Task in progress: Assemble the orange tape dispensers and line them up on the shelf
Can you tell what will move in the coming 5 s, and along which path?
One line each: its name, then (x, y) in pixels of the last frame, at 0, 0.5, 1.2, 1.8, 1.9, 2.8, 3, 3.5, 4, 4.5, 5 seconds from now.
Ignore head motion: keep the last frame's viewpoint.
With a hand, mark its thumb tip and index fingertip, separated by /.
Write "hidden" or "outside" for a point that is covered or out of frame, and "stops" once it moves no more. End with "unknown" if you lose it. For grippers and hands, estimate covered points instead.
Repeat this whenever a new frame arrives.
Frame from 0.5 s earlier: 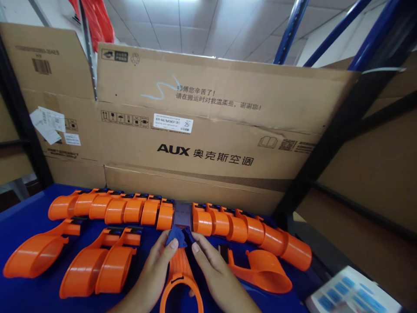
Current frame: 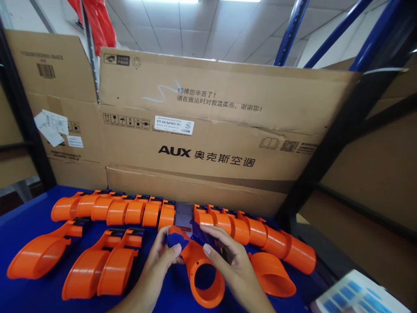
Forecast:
orange tape dispenser with blue cutter head: (197, 263) (197, 260) (187, 237) (185, 238) (185, 238) (176, 254) (94, 239) (66, 257) (65, 262) stops
left hand: (181, 238)/(179, 226) (182, 242)/(180, 225) (178, 242)/(171, 218) (180, 246)/(172, 227) (180, 245)/(172, 227) (157, 282)/(176, 243) (70, 264)/(93, 233) (39, 281)/(87, 243) (58, 277)/(94, 244) (200, 308)/(193, 304) (202, 310)/(191, 309)
right hand: (205, 244)/(202, 226) (201, 249)/(197, 229) (193, 266)/(190, 234) stops

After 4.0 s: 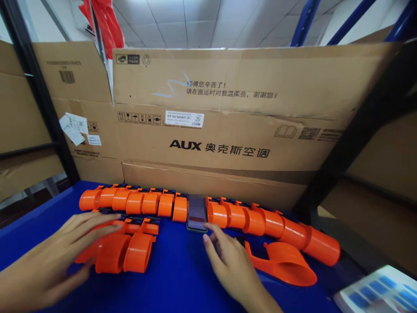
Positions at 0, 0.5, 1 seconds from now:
left hand: (91, 254)/(119, 229) (217, 292)/(210, 288) (219, 294)/(208, 292)

